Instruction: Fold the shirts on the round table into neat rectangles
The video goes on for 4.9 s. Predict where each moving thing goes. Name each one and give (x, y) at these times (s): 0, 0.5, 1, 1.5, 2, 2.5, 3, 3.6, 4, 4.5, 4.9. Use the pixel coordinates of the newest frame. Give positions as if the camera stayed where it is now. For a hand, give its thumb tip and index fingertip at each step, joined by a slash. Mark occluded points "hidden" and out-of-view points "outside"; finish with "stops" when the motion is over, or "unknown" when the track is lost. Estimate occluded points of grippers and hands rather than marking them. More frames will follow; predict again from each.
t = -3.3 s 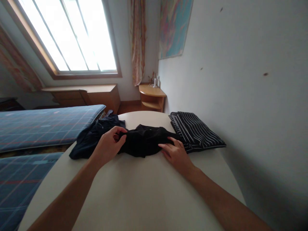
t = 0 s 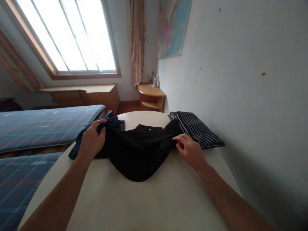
black polo shirt: (141, 152) (139, 152) (139, 151) (139, 151) (139, 152) (140, 155) (141, 163) (143, 182) (147, 185) (145, 186) (144, 184)
left hand: (104, 127)/(106, 120) (110, 141)/(109, 125) (142, 171)/(144, 170) (141, 170)/(142, 173) (141, 176)/(145, 173) (137, 187)/(141, 190) (149, 182)/(153, 178) outside (150, 208)/(159, 183) outside/(149, 222) (120, 142)/(120, 133)
right hand: (178, 142)/(172, 139) (175, 145)/(169, 143) (168, 164)/(167, 162) (167, 163)/(166, 163) (168, 165)/(167, 165) (165, 168)/(168, 170) (164, 162)/(167, 165) outside (171, 197)/(160, 174) outside/(162, 218) (159, 165)/(155, 158)

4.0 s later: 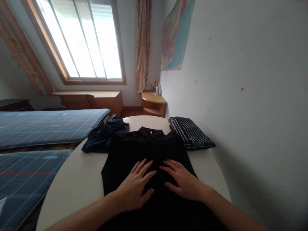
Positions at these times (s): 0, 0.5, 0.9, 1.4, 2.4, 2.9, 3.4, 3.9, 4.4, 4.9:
black polo shirt: (148, 175) (147, 176) (145, 174) (143, 169) (143, 168) (142, 164) (140, 160) (142, 162) (141, 165) (141, 162)
left hand: (150, 192)/(158, 173) (137, 227)/(149, 204) (127, 139)/(126, 132) (124, 134)/(125, 132) (143, 145)/(141, 137) (138, 134)/(137, 130) (127, 124)/(129, 126) (144, 140)/(142, 134) (142, 147)/(140, 138) (149, 147)/(151, 139)
right hand: (167, 185)/(159, 167) (172, 228)/(159, 199) (159, 159)/(155, 153) (161, 134)/(158, 135) (149, 143)/(151, 136) (153, 146)/(154, 140) (157, 146)/(156, 142) (161, 146)/(159, 141) (154, 158)/(151, 150) (163, 145)/(165, 139)

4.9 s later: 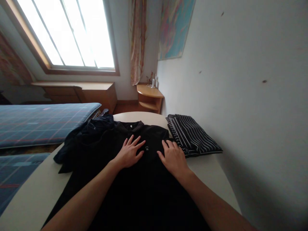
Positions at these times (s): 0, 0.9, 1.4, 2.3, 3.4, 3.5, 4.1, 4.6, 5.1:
left hand: (143, 151)/(146, 141) (145, 156)/(152, 148) (145, 149)/(148, 149) (145, 148)/(148, 142) (145, 149)/(149, 142) (146, 148)/(149, 140) (148, 151)/(151, 140) (148, 149)/(152, 143) (148, 150)/(154, 147)
right hand: (159, 150)/(162, 141) (166, 146)/(156, 137) (157, 158)/(151, 154) (154, 128)/(151, 125) (150, 149)/(156, 139) unknown

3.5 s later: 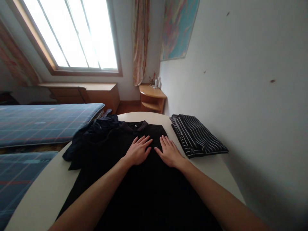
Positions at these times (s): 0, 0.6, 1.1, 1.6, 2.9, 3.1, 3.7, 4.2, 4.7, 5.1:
left hand: (151, 148)/(153, 140) (153, 150)/(155, 140) (153, 149)/(156, 143) (153, 150)/(159, 146) (155, 145)/(159, 143) (155, 146)/(159, 140) (156, 133)/(156, 130) (148, 132)/(148, 129) (146, 136)/(147, 131) (149, 133)/(151, 127)

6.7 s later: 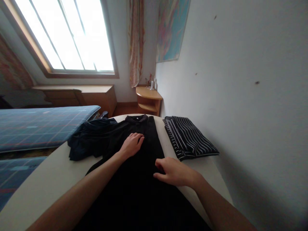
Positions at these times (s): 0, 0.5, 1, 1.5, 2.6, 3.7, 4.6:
black polo shirt: (134, 167) (127, 175) (127, 175) (126, 183) stops
left hand: (143, 137)/(144, 137) (137, 179)/(148, 169) (150, 215)/(162, 210) outside outside outside outside
right hand: (155, 176)/(158, 173) (150, 200)/(144, 195) (153, 159)/(150, 156) (154, 163)/(151, 159) (154, 165)/(151, 161) (154, 165)/(151, 162) (153, 167)/(149, 163)

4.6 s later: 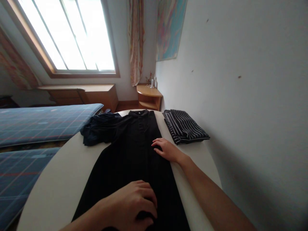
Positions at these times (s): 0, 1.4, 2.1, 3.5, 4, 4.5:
black polo shirt: (134, 159) (134, 159) (137, 162) (137, 155) stops
left hand: (149, 221)/(156, 220) outside/(183, 228) (170, 221)/(181, 202) (153, 191)/(164, 178) (154, 185)/(164, 177) (154, 185)/(164, 177)
right hand: (155, 150)/(151, 147) (156, 144)/(155, 139) (152, 146)/(151, 138) (156, 120)/(159, 120) (149, 122)/(151, 119) (152, 119)/(151, 118)

